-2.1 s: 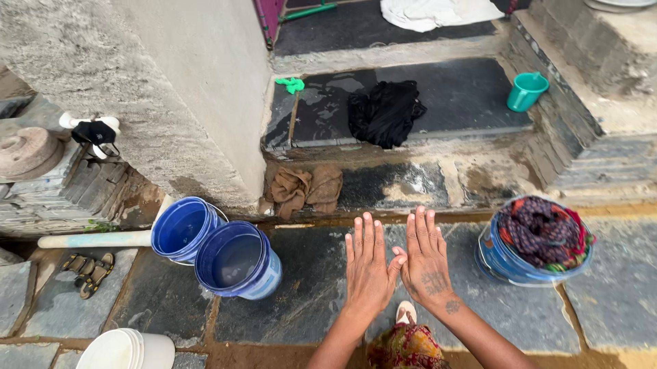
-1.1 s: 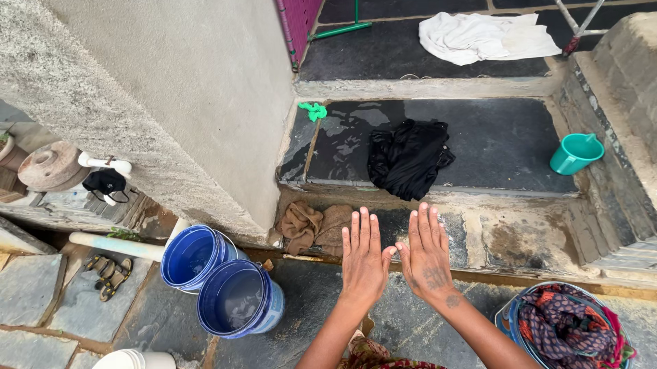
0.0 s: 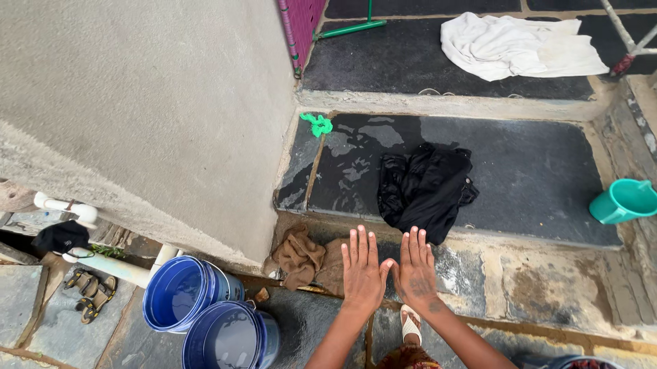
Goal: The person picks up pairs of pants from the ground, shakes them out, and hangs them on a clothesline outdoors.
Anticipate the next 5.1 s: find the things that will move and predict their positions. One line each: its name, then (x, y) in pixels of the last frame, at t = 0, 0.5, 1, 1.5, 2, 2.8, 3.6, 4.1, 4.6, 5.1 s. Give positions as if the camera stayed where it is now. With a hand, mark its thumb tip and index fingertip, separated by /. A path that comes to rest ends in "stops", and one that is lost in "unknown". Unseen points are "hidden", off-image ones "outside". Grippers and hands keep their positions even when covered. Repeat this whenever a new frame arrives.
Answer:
black pants with a pinkish-brown waist patch: (431, 193) (431, 193) (431, 193) (431, 193) (437, 186) (433, 192) (412, 204) (407, 206) (416, 186) (431, 178)
left hand: (391, 259)/(369, 232) (423, 223)/(404, 205) (418, 217)/(401, 203) (419, 212)/(403, 197) (427, 210)/(413, 198) (414, 212)/(410, 202) (388, 236)/(391, 233) (371, 218)/(369, 207) (386, 214)/(364, 199) (382, 194)/(368, 197)
right hand: (391, 259)/(409, 233) (413, 239)/(416, 216) (407, 236)/(399, 215) (413, 223)/(406, 205) (424, 206)/(444, 201) (421, 221)/(420, 222) (425, 194)/(425, 181) (419, 198)/(413, 187) (438, 171)/(436, 156) (458, 140)/(462, 127)

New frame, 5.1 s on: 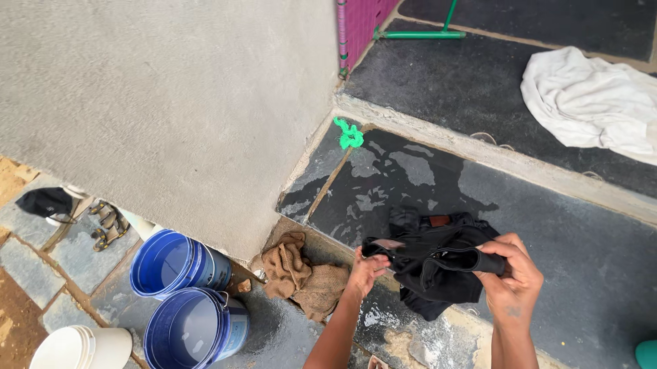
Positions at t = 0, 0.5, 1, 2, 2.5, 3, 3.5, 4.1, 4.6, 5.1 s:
black pants with a pinkish-brown waist patch: (433, 266) (426, 282) (364, 341) hidden hidden hidden hidden outside hidden hidden
left hand: (377, 253)/(365, 246) (370, 259)/(358, 246) (288, 294)/(307, 278) outside outside outside outside outside outside outside
right hand: (466, 262)/(478, 250) (466, 259)/(484, 251) (447, 242)/(461, 226) outside outside outside outside outside outside outside

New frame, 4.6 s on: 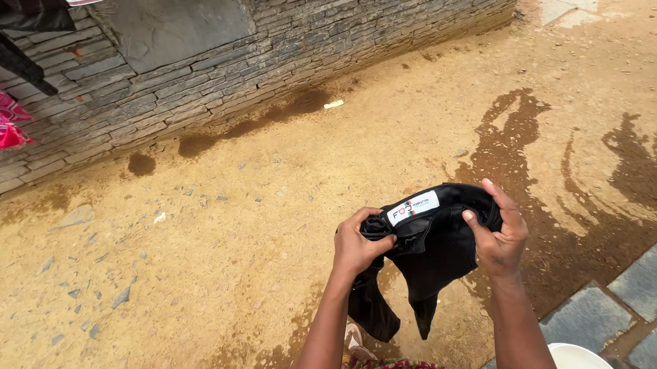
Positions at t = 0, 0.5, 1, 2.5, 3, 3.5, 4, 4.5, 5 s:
black pants with a pinkish-brown waist patch: (429, 246) (404, 167) (390, 111) (417, 38) (433, 23) (436, 11) outside outside outside
left hand: (394, 244)/(385, 220) (376, 167)/(377, 148) (374, 95)/(370, 85) (418, 18)/(412, 13) (432, 7)/(427, 4) outside outside outside outside
right hand: (463, 214)/(484, 189) (434, 124)/(445, 100) (413, 78)/(420, 56) (435, 22)/(438, 15) (443, 13)/(443, 8) outside outside outside outside

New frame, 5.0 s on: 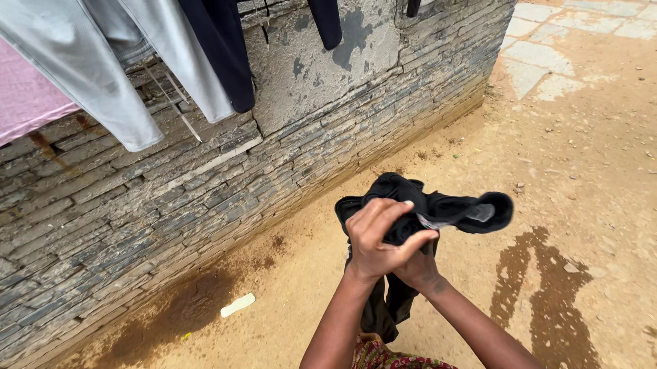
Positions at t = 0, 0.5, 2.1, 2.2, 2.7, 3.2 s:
black pants with a pinkish-brown waist patch: (411, 220) (453, 122) outside outside outside outside
left hand: (433, 234)/(407, 206) (439, 192)/(444, 181) outside outside unknown
right hand: (378, 254)/(397, 219) (415, 135)/(435, 106) outside outside unknown

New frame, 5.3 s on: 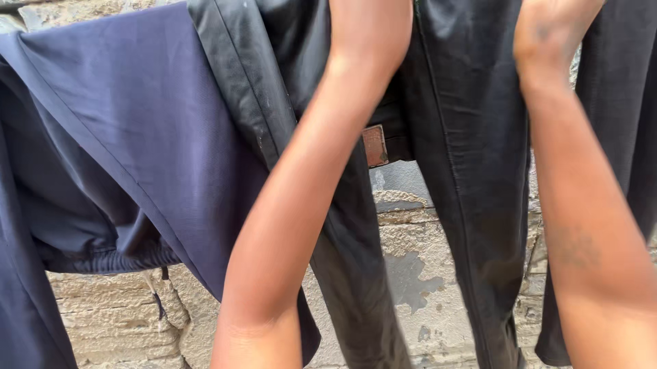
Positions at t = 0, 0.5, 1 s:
black pants with a pinkish-brown waist patch: hidden (376, 125) (362, 131)

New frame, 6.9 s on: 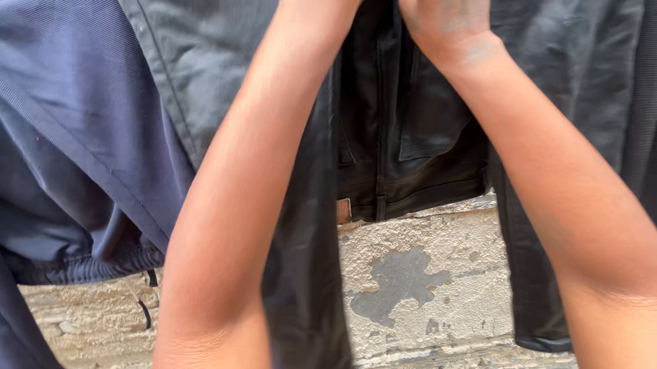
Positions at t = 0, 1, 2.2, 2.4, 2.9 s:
black pants with a pinkish-brown waist patch: hidden (409, 143) (362, 182) stops

